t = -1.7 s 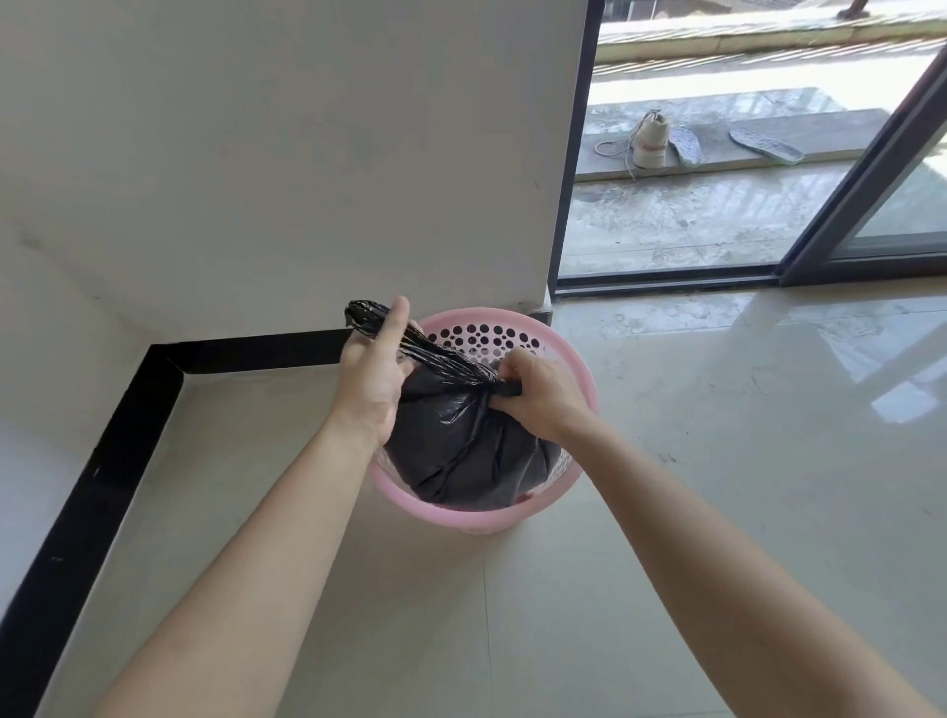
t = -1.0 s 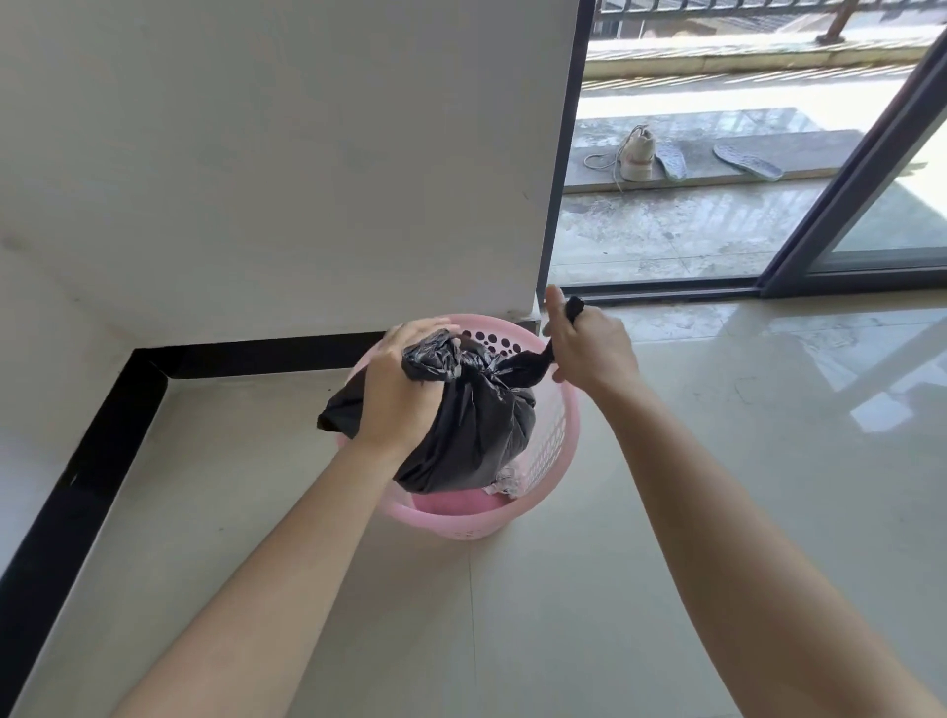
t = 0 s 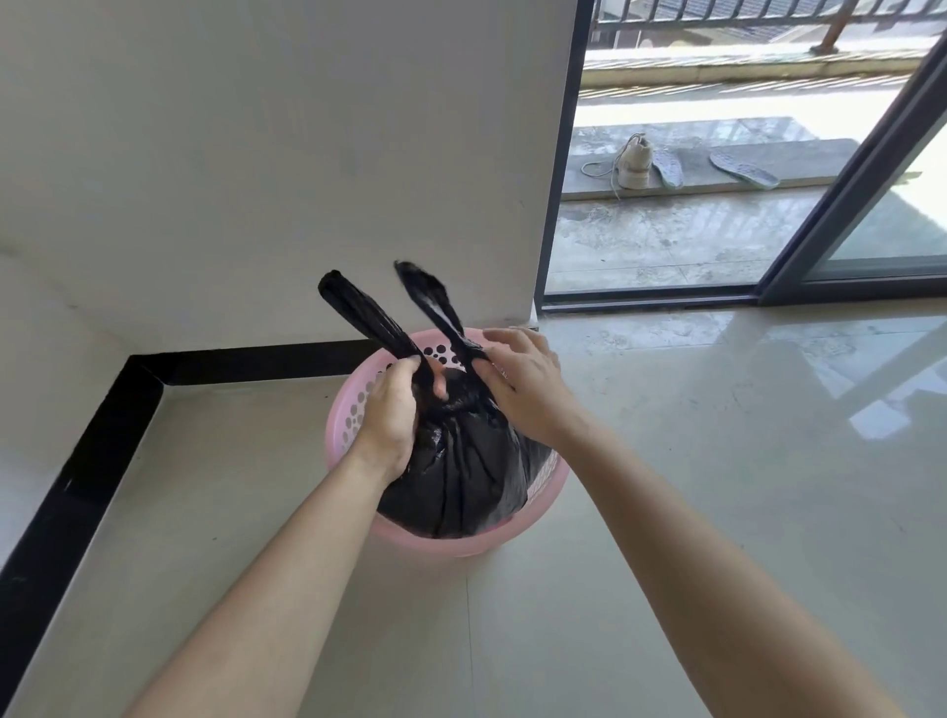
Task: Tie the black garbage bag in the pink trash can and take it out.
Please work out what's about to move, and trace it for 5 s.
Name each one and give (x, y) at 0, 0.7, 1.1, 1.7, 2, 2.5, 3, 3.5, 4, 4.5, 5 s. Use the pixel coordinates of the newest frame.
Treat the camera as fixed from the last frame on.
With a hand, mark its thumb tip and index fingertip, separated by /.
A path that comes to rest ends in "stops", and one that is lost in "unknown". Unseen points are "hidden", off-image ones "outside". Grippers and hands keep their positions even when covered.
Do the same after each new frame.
filled black garbage bag: (456, 459) (442, 465) (446, 468) (455, 470) (455, 463) (439, 443) (427, 441) (431, 461) (429, 442) (442, 448) (442, 433)
left hand: (421, 358)/(444, 378) (433, 348)/(444, 360) (446, 372)/(450, 368) (462, 370)/(484, 394) (424, 353)/(446, 355) (415, 358)/(423, 357) (433, 389)/(391, 383) (441, 401)/(403, 390) (431, 383)/(389, 381) (416, 353)/(403, 350) (430, 370)/(421, 353)
right hand: (479, 363)/(469, 362) (444, 384)/(435, 376) (457, 386)/(457, 387) (481, 298)/(470, 320) (495, 312)/(504, 337) (475, 382)/(515, 362) (485, 331)/(482, 313) (462, 400)/(456, 417) (455, 394)/(450, 378) (448, 377)/(466, 380) (446, 390)/(459, 383)

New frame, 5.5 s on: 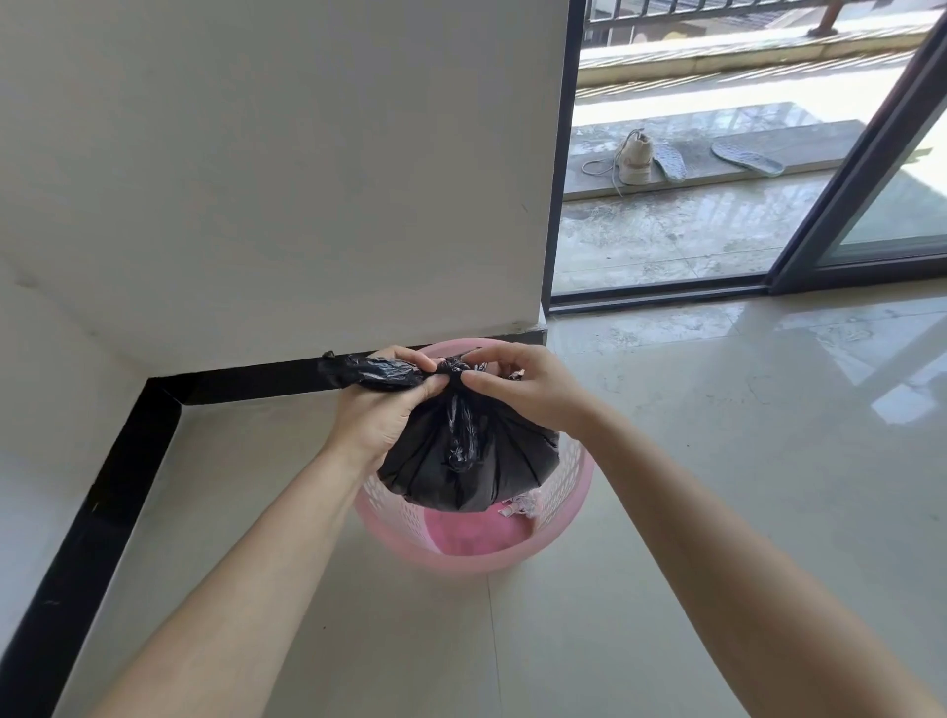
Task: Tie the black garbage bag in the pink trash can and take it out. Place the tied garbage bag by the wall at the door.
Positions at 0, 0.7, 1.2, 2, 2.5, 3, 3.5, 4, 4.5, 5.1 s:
filled black garbage bag: (466, 444) (473, 446) (474, 461) (455, 466) (462, 461) (462, 446) (468, 444) (459, 427) (432, 61) hidden
left hand: (447, 379)/(432, 371) (435, 374)/(441, 367) (427, 370)/(428, 364) (437, 386)/(435, 378) (458, 390)/(451, 380) (445, 394)/(441, 386) (429, 386)/(426, 381) (418, 352)/(323, 309) (328, 44)/(347, 14) unknown
right hand: (463, 375)/(461, 368) (473, 389)/(469, 381) (454, 394)/(474, 405) (446, 399)/(461, 405) (476, 381)/(489, 371) (469, 373)/(454, 376) (506, 374)/(522, 390) (502, 353)/(501, 358) outside unknown

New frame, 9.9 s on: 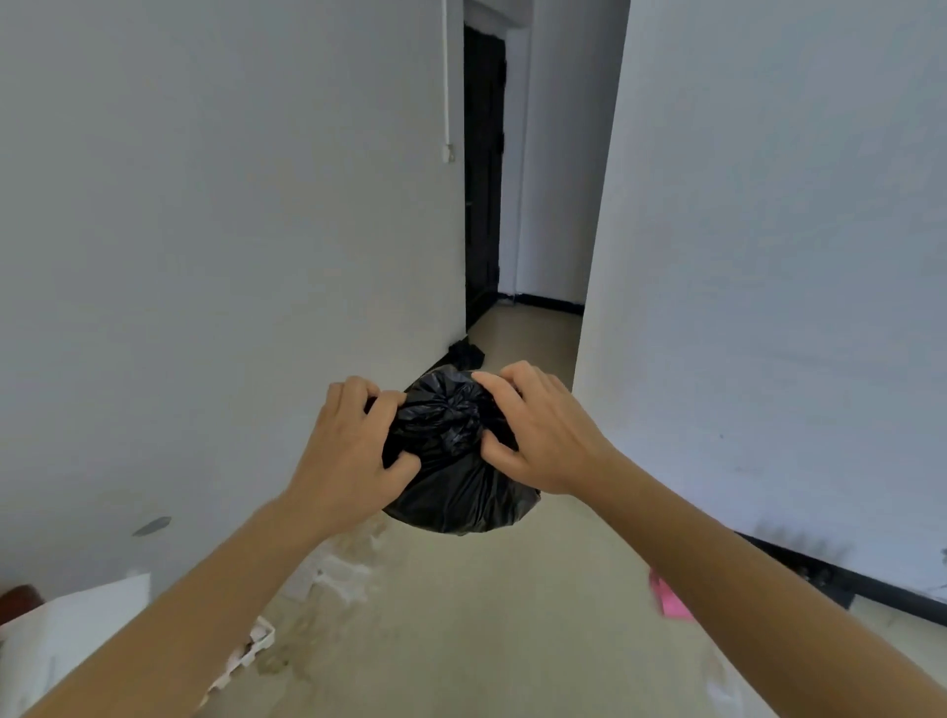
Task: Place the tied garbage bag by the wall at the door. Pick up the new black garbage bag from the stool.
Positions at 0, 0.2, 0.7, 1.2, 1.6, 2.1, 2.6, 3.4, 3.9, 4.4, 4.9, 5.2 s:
filled black garbage bag: (456, 452) (439, 354) (479, 268) (459, 244) (465, 219) (476, 258) (465, 322) (449, 344) (449, 344) (449, 344) hidden hidden
left hand: (405, 450)/(399, 407) (408, 357)/(402, 331) (462, 269)/(459, 259) (445, 245)/(441, 240) (455, 223)/(453, 218) (464, 260)/(464, 259) (456, 320)/(456, 321) (448, 321)/(442, 322) (438, 244)/(429, 238) (381, 200)/(369, 187) (401, 236)/(394, 221) (383, 298)/(378, 283)
right hand: (483, 428)/(480, 378) (459, 345)/(460, 315) (490, 268)/(493, 252) (467, 242)/(468, 234) (475, 223)/(478, 215) (483, 260)/(484, 257) (472, 323)/(474, 323) (465, 323)/(466, 323) (451, 247)/(452, 241) (385, 198)/(379, 183) (354, 248)/(329, 225) (318, 315)/(283, 292)

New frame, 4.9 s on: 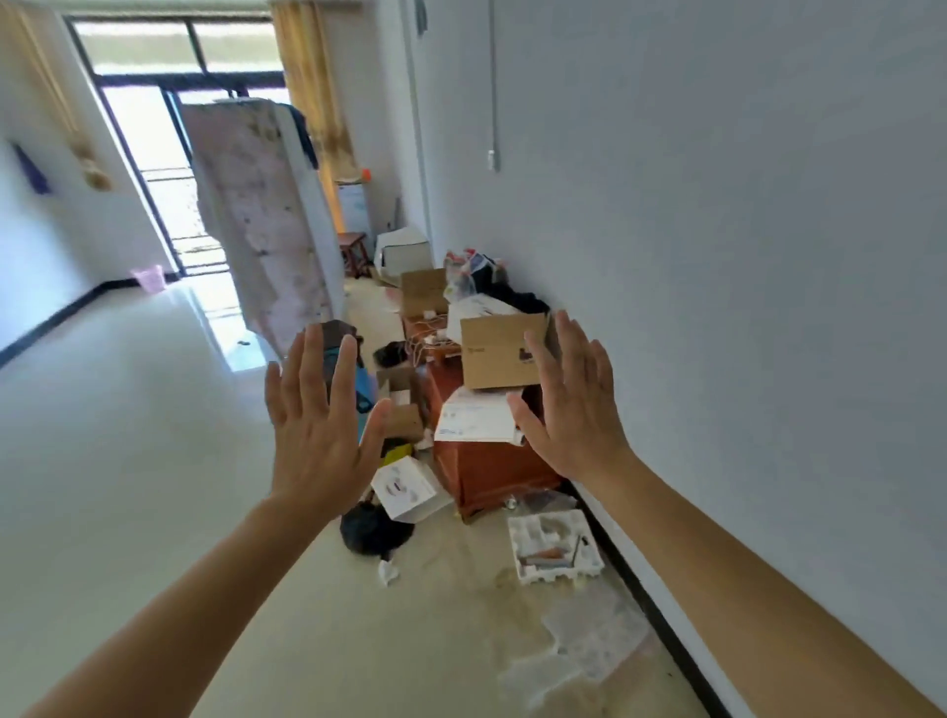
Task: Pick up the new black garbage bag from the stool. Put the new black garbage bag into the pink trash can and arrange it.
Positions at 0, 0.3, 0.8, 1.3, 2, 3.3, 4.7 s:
empty black garbage bag: hidden (311, 384) (311, 384) (311, 384) (311, 384) (266, 320) (116, 272)
left hand: (383, 396)/(347, 338) (281, 351)/(252, 315) (160, 315)/(133, 293) (168, 272)/(156, 258) (259, 288)/(260, 280) (242, 306)/(245, 305) (81, 241)/(76, 248)
right hand: (511, 392)/(531, 330) (373, 348)/(380, 306) (232, 302)/(235, 274) (234, 277)/(243, 260) (311, 293)/(321, 287) (267, 319)/(274, 320) (134, 256)/(133, 256)

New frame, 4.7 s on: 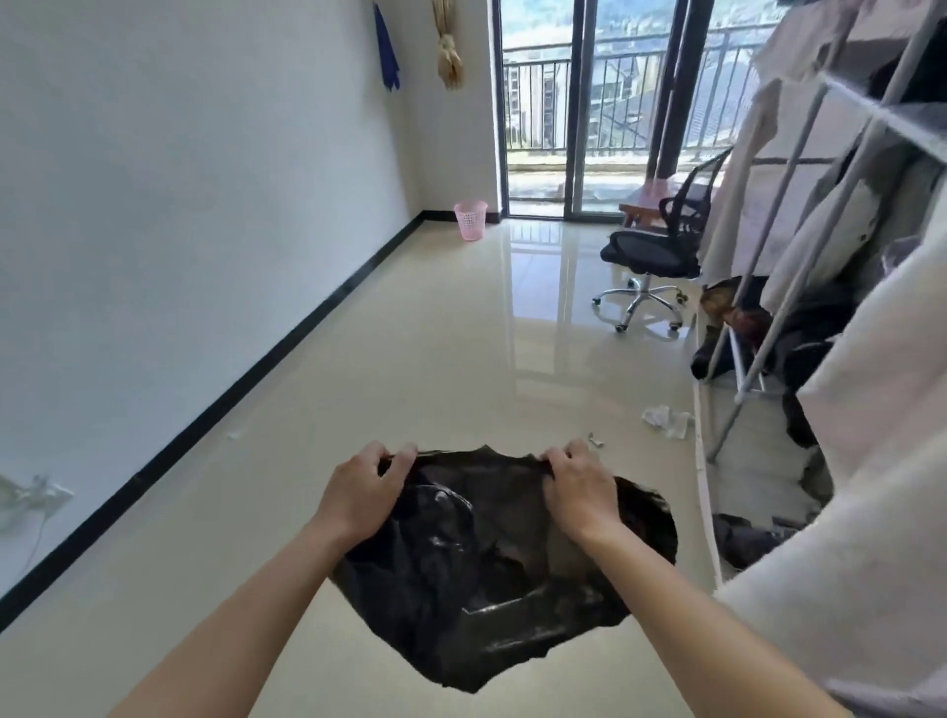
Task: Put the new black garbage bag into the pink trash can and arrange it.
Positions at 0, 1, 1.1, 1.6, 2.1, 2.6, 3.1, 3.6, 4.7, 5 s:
empty black garbage bag: (488, 563) (483, 249) (482, 229) (463, 178) (477, 153) (464, 128) (468, 122) (473, 137) (468, 222) (469, 223)
left hand: (412, 449)/(392, 479) (432, 216)/(441, 212) (434, 195)/(442, 193) (429, 167)/(427, 158) (449, 131)/(452, 131) (442, 116)/(439, 120) (449, 117)/(445, 114) (453, 130)/(454, 128) (462, 212)/(464, 215) (459, 213)/(462, 213)
right hand: (551, 470)/(545, 455) (507, 214)/(511, 217) (506, 196)/(510, 200) (481, 149)/(486, 151) (490, 130)/(496, 136) (481, 113)/(482, 115) (480, 111)/(486, 112) (487, 126)/(488, 128) (472, 214)/(472, 215) (478, 215)/(477, 217)

